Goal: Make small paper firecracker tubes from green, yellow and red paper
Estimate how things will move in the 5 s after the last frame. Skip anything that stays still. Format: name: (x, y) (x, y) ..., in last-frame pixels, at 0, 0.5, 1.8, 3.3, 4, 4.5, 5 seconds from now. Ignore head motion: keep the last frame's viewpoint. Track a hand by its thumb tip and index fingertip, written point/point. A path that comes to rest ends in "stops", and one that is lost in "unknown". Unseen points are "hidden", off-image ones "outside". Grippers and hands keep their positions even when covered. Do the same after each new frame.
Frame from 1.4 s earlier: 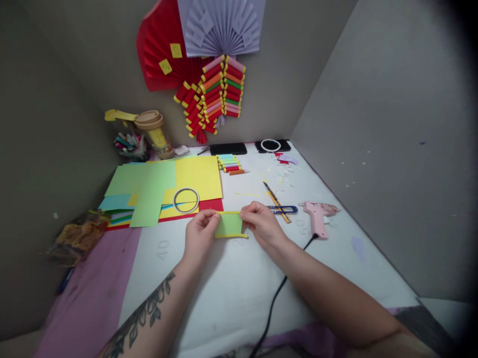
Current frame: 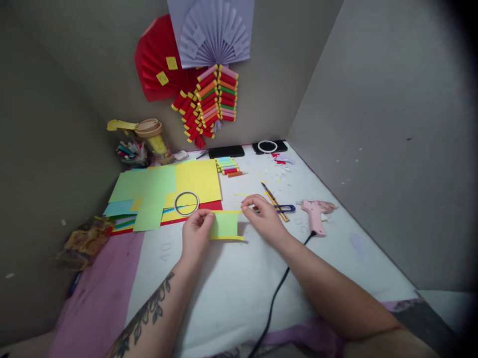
green paper piece with yellow edges: (225, 226) (228, 229) (221, 221) (208, 210) (210, 213) (210, 213) (222, 216)
blue-handled thread snips: (281, 209) (281, 209) (243, 218) (243, 213) (236, 216) (236, 217) (269, 195)
left hand: (213, 214)/(212, 214) (218, 216)/(217, 218) (213, 212)/(209, 216) (196, 205)/(193, 208) (198, 206)/(194, 209) (199, 206)/(195, 210) (211, 213)/(208, 214)
right hand: (244, 208)/(243, 209) (243, 215)/(241, 220) (240, 216)/(237, 212) (242, 208)/(237, 208) (236, 215)/(237, 225) (236, 216)/(237, 226) (268, 198)/(267, 195)

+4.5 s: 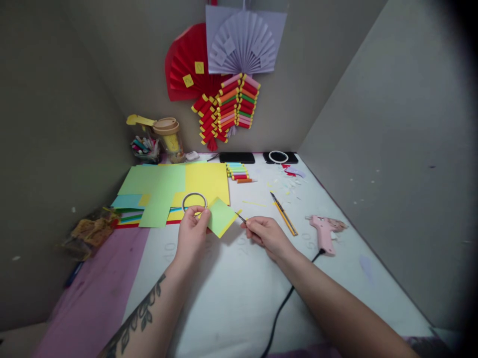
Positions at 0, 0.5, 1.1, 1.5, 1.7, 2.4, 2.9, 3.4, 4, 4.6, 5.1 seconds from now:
green paper piece with yellow edges: (220, 217) (232, 221) (236, 228) (224, 220) (227, 220) (229, 212) (230, 211) (233, 209) (231, 209) (236, 209) (237, 212)
blue-handled thread snips: (247, 224) (280, 205) (296, 218) stops
small orange stick with pale tip: (245, 181) (245, 181) (245, 181) (245, 181) (242, 180) (234, 223) stops
left hand: (211, 209)/(205, 211) (222, 217)/(217, 217) (233, 224)/(227, 211) (217, 225)/(215, 210) (220, 225)/(223, 218) (233, 226)/(231, 212) (231, 225)/(230, 213) (231, 223)/(230, 215) (229, 221)/(228, 215) (234, 226)/(231, 216) (233, 225)/(232, 219)
right hand: (246, 222)/(246, 233) (278, 208)/(277, 205) (241, 225)/(244, 211) (254, 179)/(250, 178) (252, 180)/(250, 181) (244, 221)/(240, 221) (246, 218)/(249, 216) (244, 219)/(247, 217) (245, 219)/(245, 217) (245, 220)/(241, 216) (244, 223)/(245, 219)

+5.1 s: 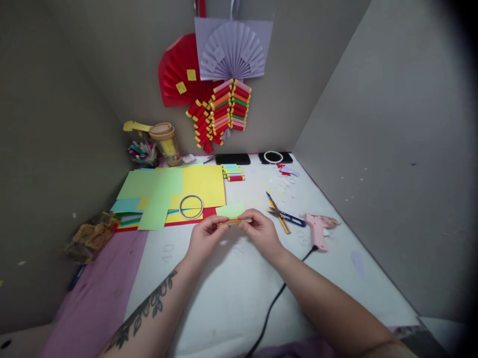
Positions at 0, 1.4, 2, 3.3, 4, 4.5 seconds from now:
green paper piece with yellow edges: (232, 213) (234, 221) (233, 223) (230, 222) (229, 227) (229, 226)
left hand: (228, 226)/(227, 219) (227, 225)/(226, 220) (226, 225)/(225, 222) (227, 225)/(226, 219) (234, 232)/(236, 229) (229, 230)/(230, 225)

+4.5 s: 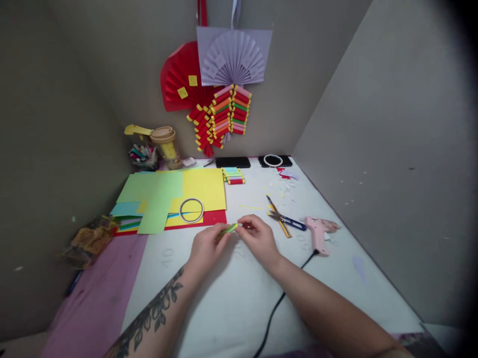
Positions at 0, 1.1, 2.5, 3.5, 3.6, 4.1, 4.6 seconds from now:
green paper piece with yellow edges: (230, 230) (231, 231) (229, 225) (230, 225) (230, 225) (231, 223) (230, 240)
left hand: (229, 234)/(231, 229) (227, 233)/(233, 228) (224, 226)/(220, 222) (227, 230)/(225, 224) (228, 228)/(224, 225) (227, 228)/(224, 225) (238, 238)/(237, 239)

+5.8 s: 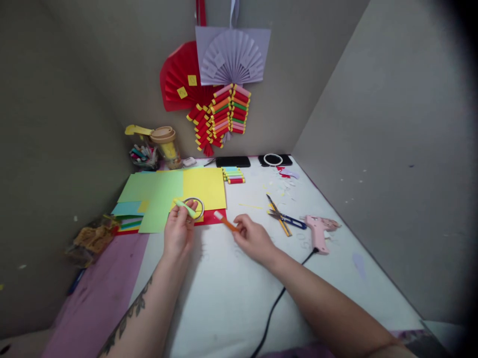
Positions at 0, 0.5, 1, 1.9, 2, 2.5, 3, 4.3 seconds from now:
green paper piece with yellow edges: (185, 208) (228, 228) (232, 224) (233, 227) (233, 228) (228, 222) (225, 221) (233, 220)
small orange stick with pale tip: (228, 223) (272, 189) stops
left hand: (190, 205)/(188, 207) (231, 233)/(232, 229) (225, 227)/(224, 222) (230, 231)/(230, 225) (230, 231)/(231, 226) (226, 226)/(224, 224) (223, 226)/(219, 222) (228, 226)/(222, 222)
right hand: (237, 231)/(236, 222) (233, 228)/(233, 224) (238, 223)/(239, 220) (236, 230)/(236, 225) (236, 230)/(236, 226) (236, 230)/(236, 222) (233, 229)/(230, 226) (239, 221)/(246, 213)

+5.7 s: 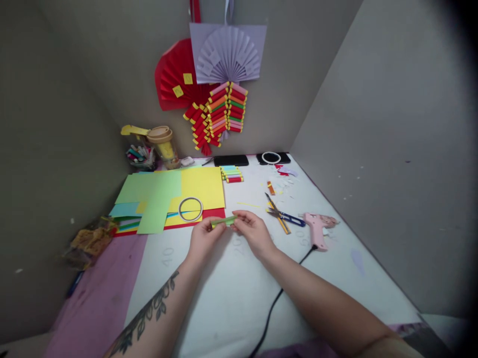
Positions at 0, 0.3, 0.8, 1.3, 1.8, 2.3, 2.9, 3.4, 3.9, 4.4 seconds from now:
right hand: (234, 220)/(234, 214) (233, 227)/(229, 224) (236, 221)/(233, 220) (238, 219)/(237, 216) (238, 218)/(242, 211) (237, 218)/(239, 217) (237, 222)/(235, 219) (237, 219)/(234, 218) (237, 220)/(235, 219) (234, 225)/(236, 222)

